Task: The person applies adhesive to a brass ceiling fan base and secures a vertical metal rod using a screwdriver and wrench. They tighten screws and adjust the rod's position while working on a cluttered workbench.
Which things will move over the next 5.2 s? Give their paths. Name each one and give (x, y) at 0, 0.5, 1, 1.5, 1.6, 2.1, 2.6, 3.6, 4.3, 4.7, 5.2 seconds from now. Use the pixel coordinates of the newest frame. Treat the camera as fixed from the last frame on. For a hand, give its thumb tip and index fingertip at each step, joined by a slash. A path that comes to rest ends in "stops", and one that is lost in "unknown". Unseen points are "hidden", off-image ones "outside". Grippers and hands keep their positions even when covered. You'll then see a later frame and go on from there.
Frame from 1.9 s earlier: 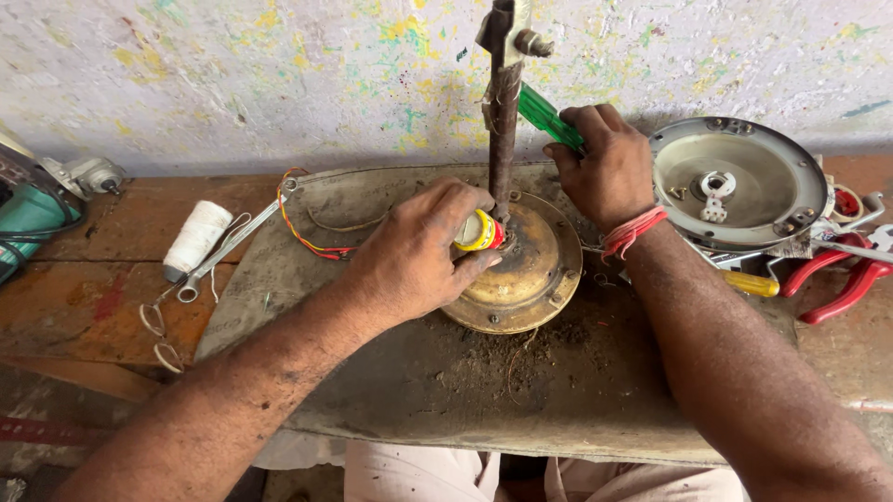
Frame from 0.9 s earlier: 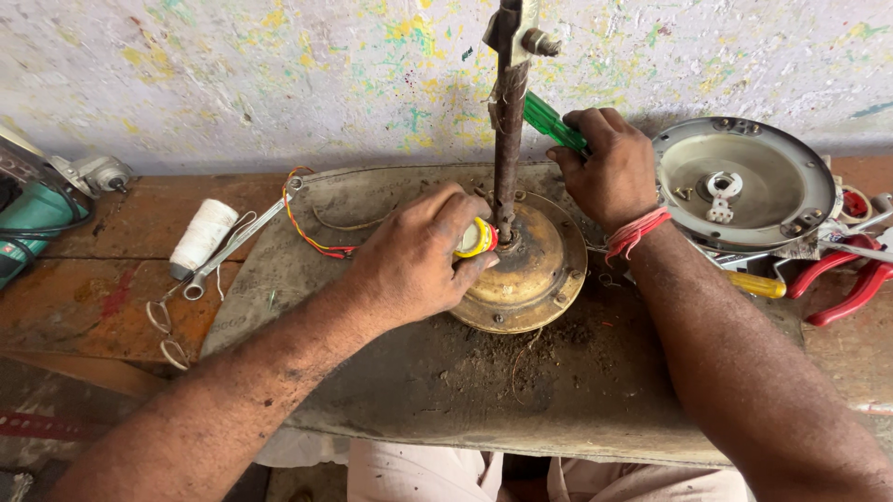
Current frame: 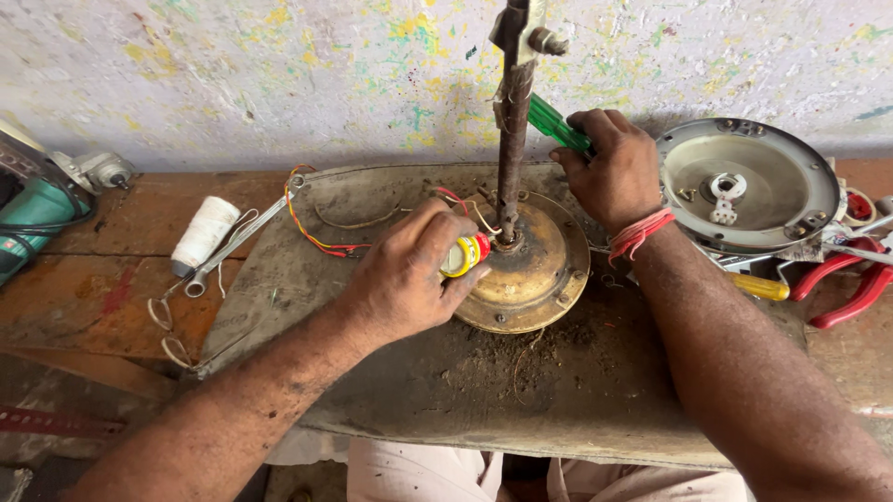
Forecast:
small yellow and red adhesive bottle: (467, 252) (455, 236) (470, 256) (493, 269) (500, 267) (434, 250) (263, 175) stops
long green-handled screwdriver: (565, 130) (563, 131) (563, 133) (564, 132) (564, 133) (564, 132) (561, 131) (572, 123) (635, 79) (613, 99) (560, 78)
brass fan base with metal rod: (515, 259) (515, 259) (515, 259) (515, 259) (515, 259) (515, 259) (515, 259) (515, 259) (499, 239) (499, 241) (495, 250)
left hand: (482, 273)/(467, 232) (472, 253)/(449, 217) (486, 273)/(467, 236) (509, 284)/(496, 250) (508, 285)/(504, 243) (451, 264)/(423, 236) (262, 176)/(237, 157) (382, 170)/(376, 153) (443, 221)/(458, 192) (484, 192)/(481, 181) (492, 191)/(500, 182)
right hand: (553, 155)/(570, 125) (552, 156)/(570, 127) (552, 155)/(569, 126) (552, 156)/(569, 127) (552, 157)/(569, 127) (552, 155)/(570, 124) (550, 154)/(567, 123) (558, 144)/(576, 116) (623, 87)/(645, 54) (607, 97)/(620, 66) outside

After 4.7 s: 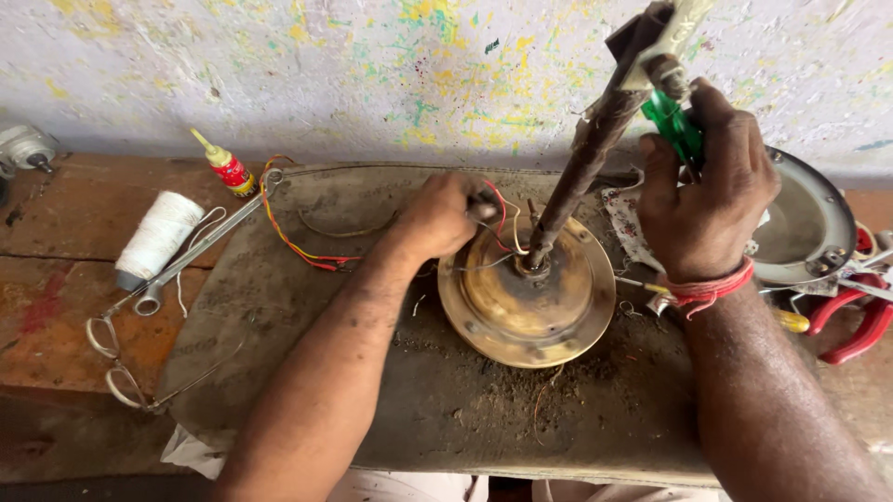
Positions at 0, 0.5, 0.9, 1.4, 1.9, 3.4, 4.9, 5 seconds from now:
long green-handled screwdriver: (681, 135) (623, 106) (577, 82) (558, 92) (554, 100) (546, 100) (566, 89) (581, 62)
brass fan base with metal rod: (527, 279) (518, 284) (507, 282) (511, 279) (515, 281) (519, 278) (523, 273) (524, 271)
left hand: (491, 210)/(487, 197) (498, 208)/(506, 198) (517, 192)/(528, 166) (515, 194)/(518, 184) (501, 197)/(516, 183) (512, 207)/(508, 192) (519, 188)/(521, 183) (519, 189)/(521, 186)
right hand: (671, 132)/(697, 101) outside outside outside outside outside outside (546, 47)/(563, 39)

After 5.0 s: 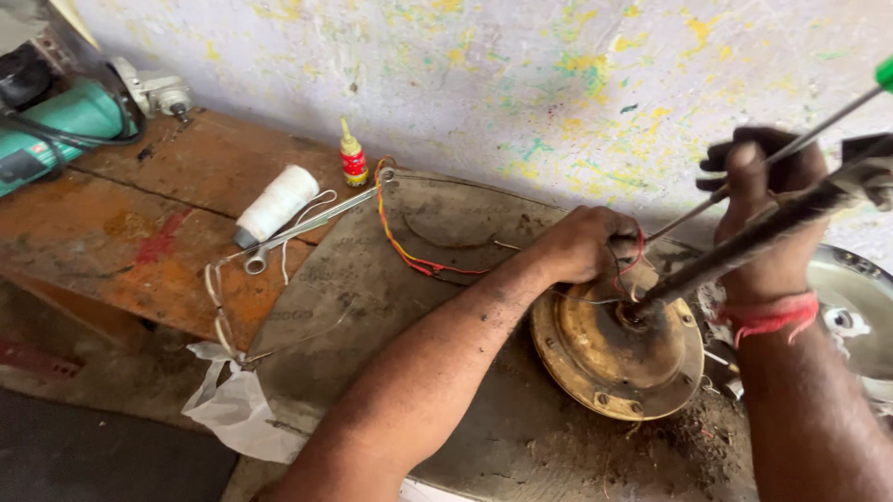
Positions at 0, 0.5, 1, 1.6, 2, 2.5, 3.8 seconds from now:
long green-handled screwdriver: (770, 159) (744, 184) (769, 200) (801, 221) (796, 220) (767, 222) (827, 67)
brass fan base with metal rod: (619, 329) (621, 332) (591, 328) (677, 346) (677, 346) (680, 348) (619, 335)
left hand: (635, 251)/(635, 248) (629, 253)/(632, 249) (605, 248)/(602, 226) (641, 261)/(640, 172) (696, 315)/(701, 220) (708, 310)/(706, 235) (683, 276)/(671, 277)
right hand: (744, 139)/(750, 133) (687, 209)/(704, 191) (731, 223)/(729, 206) (745, 243)/(760, 243) (738, 244)/(754, 243) (721, 249)/(733, 235) (714, 235)/(723, 225)

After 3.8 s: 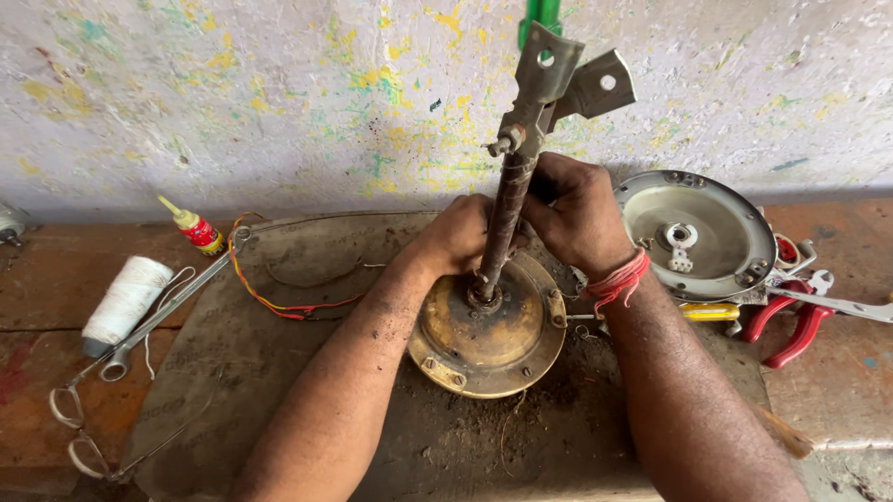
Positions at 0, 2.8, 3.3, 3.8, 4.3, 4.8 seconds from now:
long green-handled screwdriver: (539, 28) hidden hidden hidden (595, 32) (581, 38)
left hand: (525, 240)/(519, 243) (531, 227)/(521, 192) (536, 244)/(525, 216) (537, 242)/(526, 237) (534, 232)/(530, 222) (542, 244)/(536, 240)

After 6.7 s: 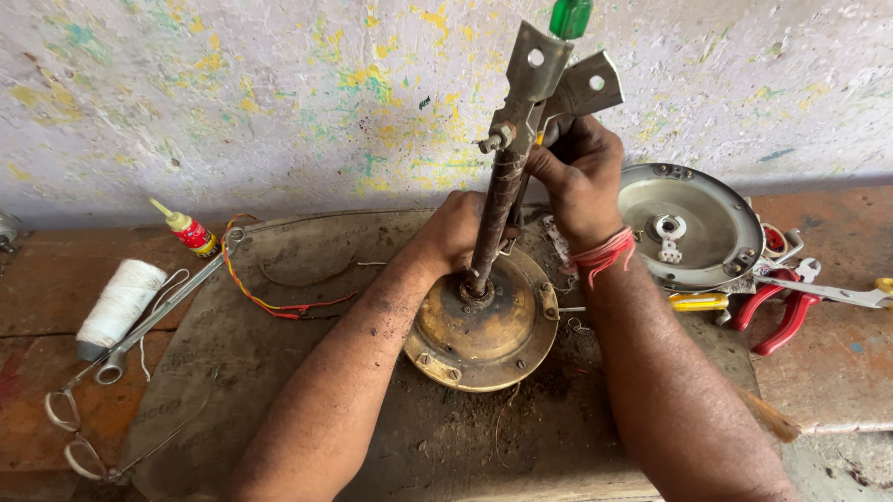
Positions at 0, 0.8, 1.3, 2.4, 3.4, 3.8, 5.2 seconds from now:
long green-handled screwdriver: (540, 137) (536, 131) (535, 132) (527, 140) (524, 146) (523, 147) (478, 172)
left hand: (512, 205)/(516, 222) (514, 222)/(509, 224) (521, 230)/(506, 224) (515, 232)/(501, 225) (517, 234)/(512, 221) (514, 236)/(505, 228) (475, 188)/(451, 211)
right hand: (521, 147)/(541, 141) (520, 153)/(521, 136) (523, 158)/(523, 153) (521, 166)/(518, 147) (517, 171)/(512, 150) (505, 177)/(510, 155) (495, 239)/(497, 234)

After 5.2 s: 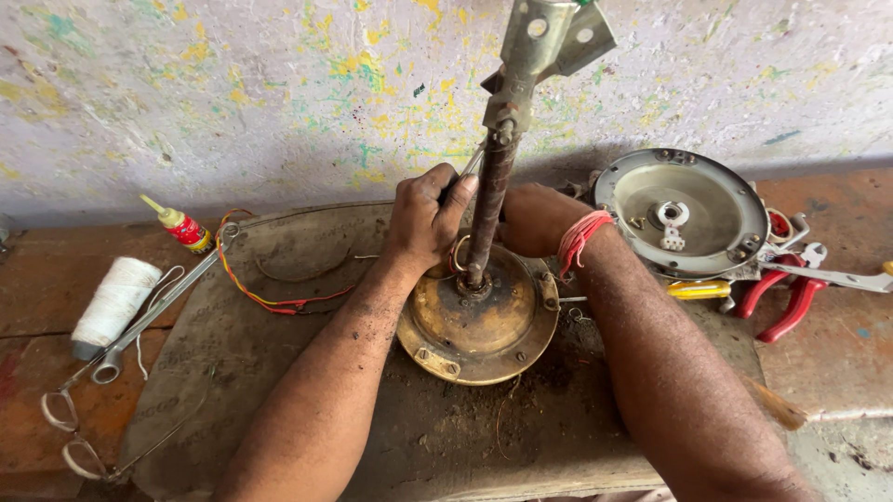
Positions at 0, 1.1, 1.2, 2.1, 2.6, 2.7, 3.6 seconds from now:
long green-handled screwdriver: (474, 160) (445, 177) (422, 198) (387, 268) (391, 266) stops
round grey metal fan cover: (679, 212) (679, 212) (679, 212) (679, 212) (679, 212) (682, 208) (660, 200)
left hand: (472, 177)/(448, 202) (395, 213)/(369, 214) (372, 237)/(343, 232) (379, 287)/(360, 269) (384, 287)/(379, 274) (387, 288)/(382, 276) (392, 288)/(388, 282)
right hand: (493, 229)/(496, 224) (502, 240)/(504, 236) (502, 241)/(501, 233) (501, 221)/(502, 210) (731, 155)/(780, 148) (724, 189)/(760, 189) (711, 167)/(729, 183)

